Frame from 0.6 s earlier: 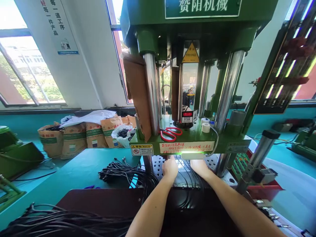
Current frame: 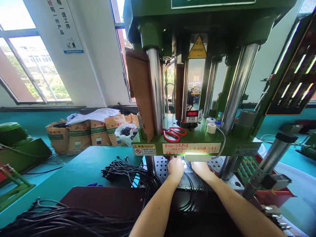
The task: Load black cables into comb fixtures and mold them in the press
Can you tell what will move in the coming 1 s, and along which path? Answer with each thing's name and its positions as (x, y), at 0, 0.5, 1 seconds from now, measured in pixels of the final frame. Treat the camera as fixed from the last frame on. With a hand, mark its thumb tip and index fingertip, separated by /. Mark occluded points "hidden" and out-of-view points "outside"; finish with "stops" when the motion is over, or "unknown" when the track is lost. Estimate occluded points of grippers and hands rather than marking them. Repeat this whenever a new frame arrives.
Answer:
left hand: (178, 161)/(179, 160) (186, 160)/(186, 161) (185, 159)/(185, 158)

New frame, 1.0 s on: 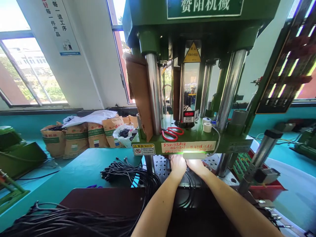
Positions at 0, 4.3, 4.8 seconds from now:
small bunch of black cables: (189, 188) (193, 194) (193, 194)
right hand: (185, 154)/(182, 154) outside outside

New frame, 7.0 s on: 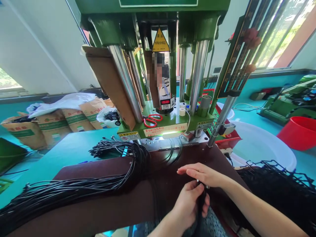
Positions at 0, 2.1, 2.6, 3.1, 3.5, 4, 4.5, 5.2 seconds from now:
metal comb fixture: hidden (203, 160) (202, 159) (202, 161) (199, 161) (198, 161) (199, 159) (192, 163)
small bunch of black cables: (201, 196) (192, 169) (205, 182) (195, 185) (194, 186) (197, 188) (195, 192) (194, 194)
left hand: (203, 181)/(204, 184) (200, 169)/(198, 173) (209, 182)/(209, 182) (206, 171)/(202, 175) (199, 164)/(197, 170) (201, 166)/(197, 172) (179, 156)/(184, 164) (193, 164)/(189, 171)
right hand: (186, 168)/(178, 169) (205, 170)/(202, 161) (211, 171)/(206, 163) (211, 171)/(204, 163) (209, 172)/(202, 164) (210, 172)/(202, 165) (210, 170)/(203, 164) (206, 176)/(198, 167)

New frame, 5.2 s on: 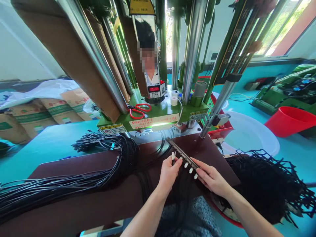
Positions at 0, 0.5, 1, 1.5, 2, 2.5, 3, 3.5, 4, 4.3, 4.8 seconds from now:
metal comb fixture: (184, 155) (184, 157) (181, 158) (181, 161) (180, 158) (180, 160) (180, 158) (180, 161) (196, 158) (190, 159) (189, 162)
small bunch of black cables: (185, 184) (182, 186) (179, 185) (174, 190) (168, 187) (170, 191) (174, 183) (175, 189) (186, 181) (182, 179) (175, 174)
left hand: (184, 157)/(179, 163) (179, 156)/(175, 166) (178, 158)/(175, 169) (174, 160)/(168, 175) (156, 164)/(156, 180) (64, 193)/(68, 200) (167, 160)/(168, 165) (167, 158)/(167, 163) (172, 147)/(174, 145) (163, 131)/(163, 130) (165, 126)/(170, 124)
right hand: (196, 168)/(190, 159) (199, 167)/(191, 160) (196, 169)/(189, 161) (198, 170)/(189, 162) (197, 167)/(189, 160) (197, 170)/(189, 162) (197, 168)/(190, 161) (196, 172)/(189, 162) (207, 168)/(204, 164) (202, 169)/(200, 163) (196, 146)/(197, 152)

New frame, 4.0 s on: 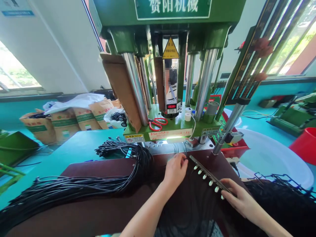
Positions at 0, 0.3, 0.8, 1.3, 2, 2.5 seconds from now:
metal comb fixture: (209, 174) (202, 175) (203, 178) stops
small bunch of black cables: (201, 196) (195, 193) (191, 188) stops
left hand: (185, 161)/(186, 159) (176, 144)/(176, 143) (177, 140)/(182, 137) (177, 140)/(181, 138) (178, 139)/(181, 137) (179, 142)/(181, 140)
right hand: (221, 188)/(218, 183) (216, 189)/(213, 182) (208, 162)/(209, 169) stops

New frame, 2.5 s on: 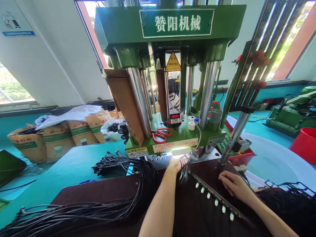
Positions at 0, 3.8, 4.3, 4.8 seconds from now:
metal comb fixture: hidden (181, 140) (207, 164) (206, 168)
small bunch of black cables: (184, 167) (161, 214) hidden hidden
small bunch of black cables: (206, 211) (206, 211) (206, 211) (208, 220)
left hand: (184, 153)/(186, 150) (164, 194)/(170, 196) unknown
right hand: (219, 176)/(221, 182) (195, 135)/(194, 138) (225, 171)/(222, 167) (247, 220)/(240, 215)

